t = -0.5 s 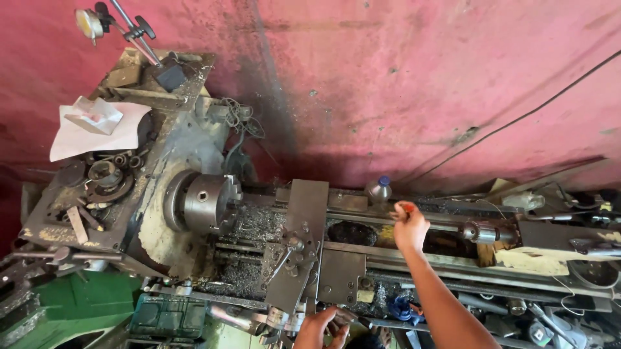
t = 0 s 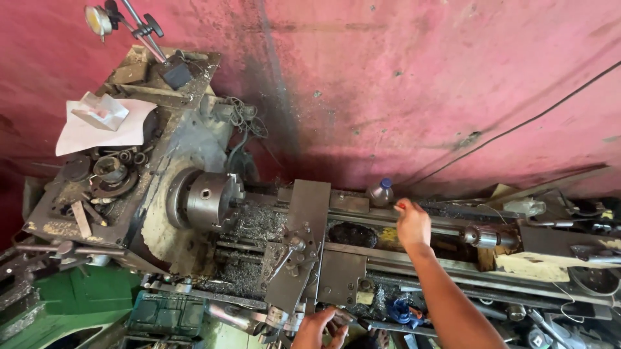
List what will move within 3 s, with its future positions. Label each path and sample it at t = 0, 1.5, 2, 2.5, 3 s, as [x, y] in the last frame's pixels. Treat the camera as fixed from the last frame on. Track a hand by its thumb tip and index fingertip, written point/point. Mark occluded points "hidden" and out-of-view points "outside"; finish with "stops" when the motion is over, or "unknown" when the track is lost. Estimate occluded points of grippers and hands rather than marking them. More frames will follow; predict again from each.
small red-handled brush: [400, 207] [392, 229] [416, 242] [394, 253] [382, 250]
dark cylindrical metal part: [340, 320] [337, 323] [323, 318] [336, 312] [342, 312]
left hand: [342, 330]/[349, 322] [344, 330]/[350, 327] [332, 328]/[338, 319] [343, 323]/[348, 315] [350, 319]/[356, 313]
right hand: [406, 213]/[397, 206] [387, 230]/[384, 229] [411, 240]/[409, 234] [388, 251]/[387, 244] [377, 249]/[374, 241]

